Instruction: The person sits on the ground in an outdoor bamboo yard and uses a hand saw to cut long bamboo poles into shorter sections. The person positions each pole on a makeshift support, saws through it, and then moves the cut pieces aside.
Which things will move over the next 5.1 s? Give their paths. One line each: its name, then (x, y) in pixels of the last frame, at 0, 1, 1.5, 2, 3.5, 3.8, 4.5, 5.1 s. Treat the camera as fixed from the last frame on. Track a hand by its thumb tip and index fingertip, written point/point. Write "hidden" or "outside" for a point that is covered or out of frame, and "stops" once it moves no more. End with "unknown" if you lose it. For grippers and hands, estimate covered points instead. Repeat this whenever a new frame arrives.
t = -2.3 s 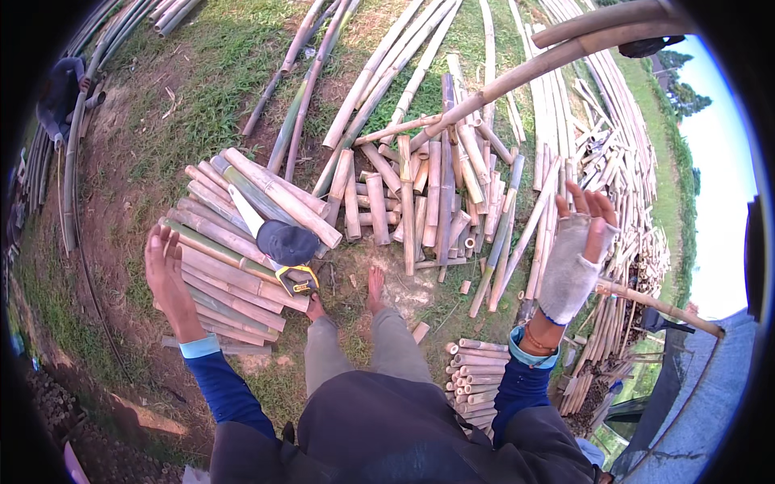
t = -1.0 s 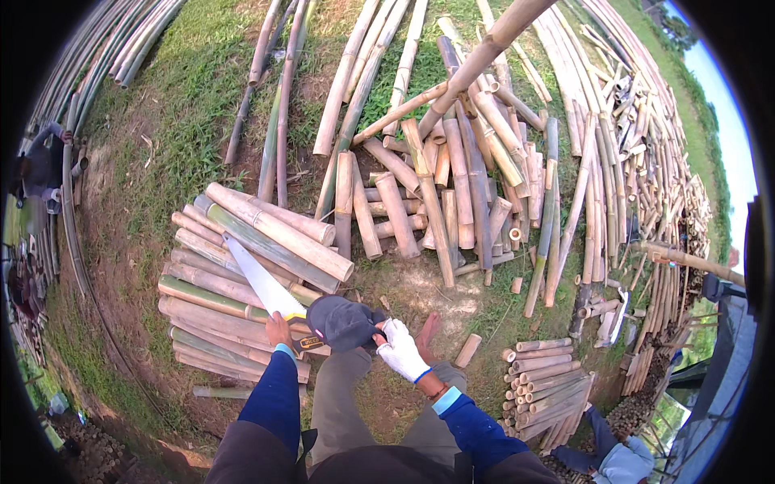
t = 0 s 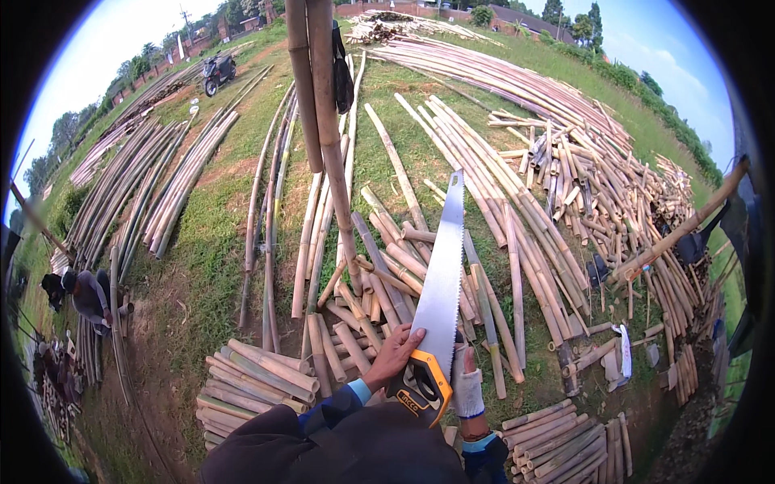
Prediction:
hand saw with yellow and black handle: (438, 305) (499, 371) (529, 402) (570, 387) (632, 287) (630, 285) (635, 313) (634, 326)
dark baseball cap: hidden hidden hidden hidden (659, 302) (657, 302) (656, 286) (654, 264)
small black plastic bag: (343, 79) (347, 50) (285, 61) (349, 63) (608, 260) (608, 270) (618, 311) (626, 328)
left hand: (418, 332)/(422, 334) (344, 30)/(332, 39) (311, 31)/(292, 37) (400, 45)/(393, 49) (633, 257)/(631, 265) (629, 254)/(625, 257) (635, 295)/(624, 294) (639, 310)/(621, 317)
right hand: (450, 351)/(440, 343) (471, 394)/(484, 401) (512, 409)/(512, 416) (554, 397)/(558, 405) (651, 309)/(641, 313) (652, 307)/(645, 310) (656, 291)/(652, 290) (659, 260)/(656, 259)

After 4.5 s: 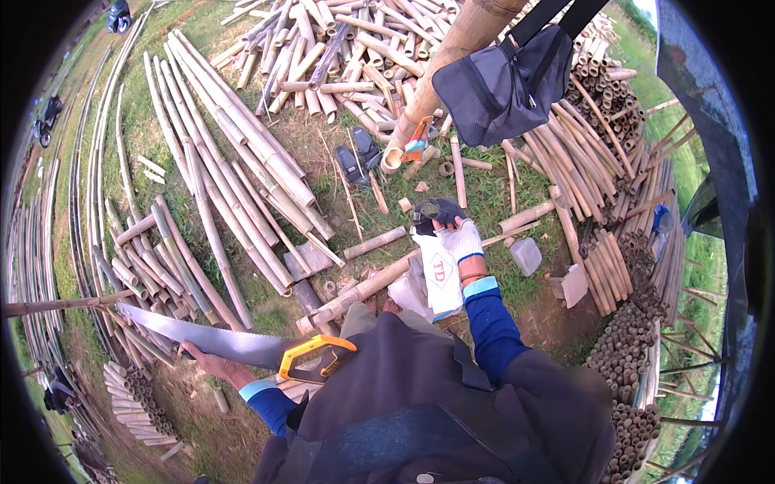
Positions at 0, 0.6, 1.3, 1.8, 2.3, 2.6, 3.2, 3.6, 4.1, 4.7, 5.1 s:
hand saw with yellow and black handle: (242, 347) (233, 370) (256, 359) (279, 338) (281, 290) (293, 280) (325, 286) stops
dark baseball cap: (436, 215) (456, 152) (435, 140) (433, 133) stops
small black plastic bag: (188, 353) (185, 387) (228, 373) (258, 362) (284, 318) (297, 325) (313, 316) (321, 304) (327, 302) (333, 298) (342, 303)
left hand: (185, 343)/(190, 328) (175, 381)/(180, 370) (200, 380)/(207, 383) (251, 352)/(255, 346) (280, 321)/(278, 323) (297, 325)/(286, 329) (309, 315)/(306, 314) (324, 309)/(310, 310) (328, 311)/(324, 309) (335, 311)/(329, 313) (336, 320)/(335, 321)
right hand: (457, 216)/(451, 210) (485, 137)/(477, 136) (458, 147)/(456, 152) (306, 305)/(303, 297) (301, 280)/(295, 271) (305, 271)/(297, 264) (313, 297)/(305, 298) (319, 303)/(309, 308) (319, 295)/(313, 298) (324, 296)/(321, 298) (339, 288)/(333, 289)

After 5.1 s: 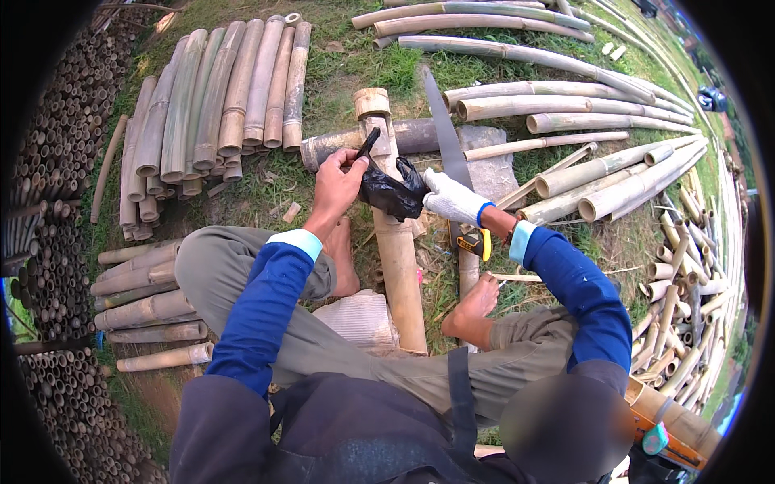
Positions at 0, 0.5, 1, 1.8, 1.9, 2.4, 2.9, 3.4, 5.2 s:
small black plastic bag: (392, 190) (382, 188) (382, 198) (385, 210) (385, 210) (386, 214) (397, 208) (423, 202) (504, 186)
left hand: (363, 159)/(361, 159) (359, 151)/(354, 150) (370, 171)/(361, 156) (375, 200)/(373, 200) (374, 204)/(371, 200) (367, 210)/(362, 198) (385, 203)/(391, 201) (410, 196)/(415, 188) (455, 172)/(447, 172)
right hand: (425, 199)/(425, 186) (401, 188)/(395, 175) (403, 215)/(411, 186) (400, 218)/(401, 199) (397, 215)/(400, 199) (412, 213)/(407, 197) (418, 211)/(404, 186) (450, 206)/(438, 176) (518, 192)/(520, 171)

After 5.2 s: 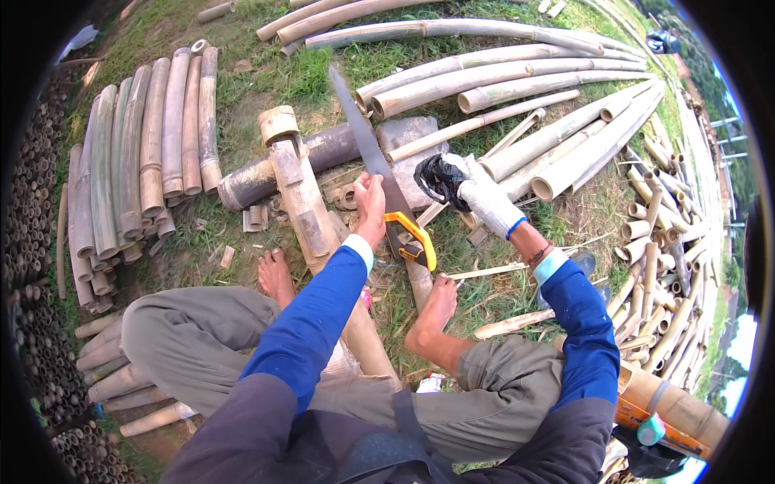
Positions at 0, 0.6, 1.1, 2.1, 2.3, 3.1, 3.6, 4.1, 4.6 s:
hand saw with yellow and black handle: (381, 175) (384, 178) (391, 235) (380, 216) (368, 209) (363, 201) (317, 230) (375, 235) (368, 235)
small black plastic bag: (441, 180) (452, 170) (435, 152) (394, 247) (382, 256) (386, 267) (375, 221) (432, 103) (412, 131)
left hand: (386, 175)/(379, 175) (380, 188)/(373, 189) (383, 248)/(376, 239) (366, 247)/(360, 236) (356, 238)/(350, 229) (342, 225)/(346, 219) (317, 233)/(339, 238) (357, 262)/(379, 277) (351, 267)/(373, 277)
right hand: (456, 185)/(457, 159) (468, 173)/(454, 150) (447, 162)/(444, 137) (400, 252)/(392, 241) (398, 251)/(381, 230) (401, 262)/(391, 243) (392, 223)/(382, 190) (440, 101)/(447, 86) (420, 132)/(427, 114)

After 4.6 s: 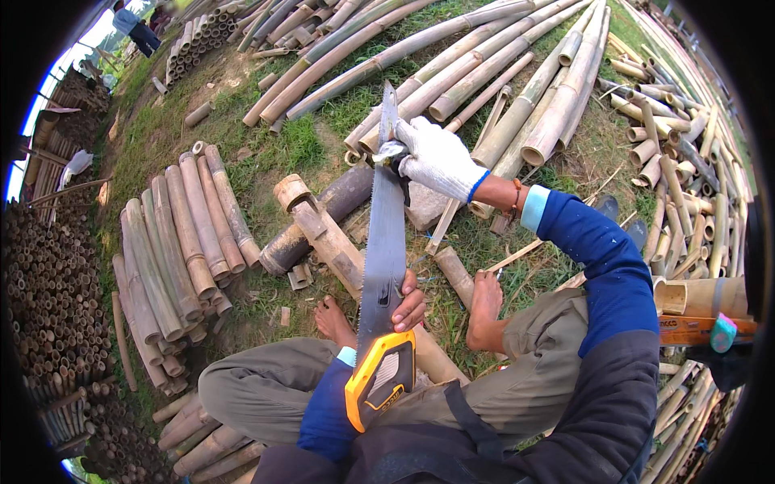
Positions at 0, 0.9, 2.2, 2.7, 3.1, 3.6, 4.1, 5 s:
hand saw with yellow and black handle: (385, 257) (421, 222) stops
small black plastic bag: (392, 159) (495, 163) (406, 122) (435, 135) (398, 142) (325, 26) hidden hidden
left hand: (382, 289)/(404, 291) (412, 228)/(407, 236) (395, 92)/(387, 65) (401, 90)/(408, 54) (403, 99)/(410, 56) (368, 46)/(367, 29) unknown
right hand: (399, 157)/(398, 139) (504, 152)/(493, 144) (395, 92)/(400, 70) (429, 95)/(427, 74) (413, 104)/(407, 100) (324, 11)/(330, 10) unknown

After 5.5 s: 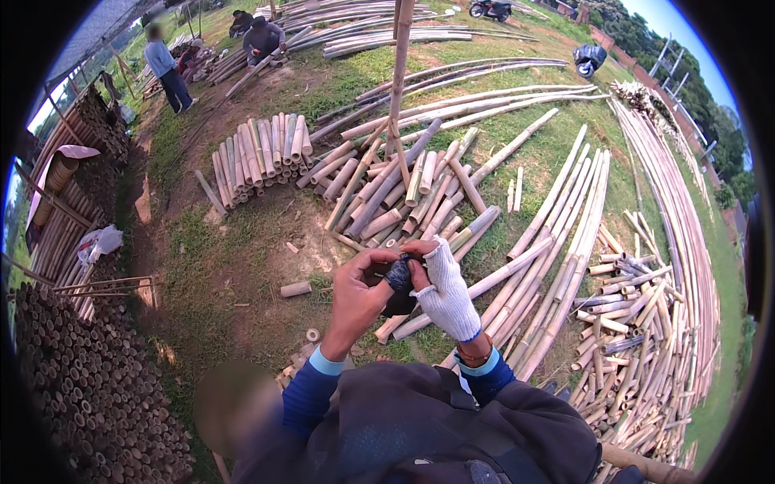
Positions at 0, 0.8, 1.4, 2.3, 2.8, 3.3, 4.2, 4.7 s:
small black plastic bag: (401, 283) (374, 116) (379, 83) outside outside outside outside hidden
left hand: (400, 274)/(398, 260) (363, 103)/(373, 107) (376, 65)/(381, 61) (351, 83)/(352, 83) (290, 165)/(290, 168) (318, 133)/(321, 134) (392, 258)/(396, 259) (379, 266)/(376, 268)
right hand: (413, 267)/(408, 249) (382, 102)/(389, 97) (383, 74)/(388, 73) outside outside (399, 30)/(410, 28) (260, 322)/(259, 327) (275, 389)/(274, 386)

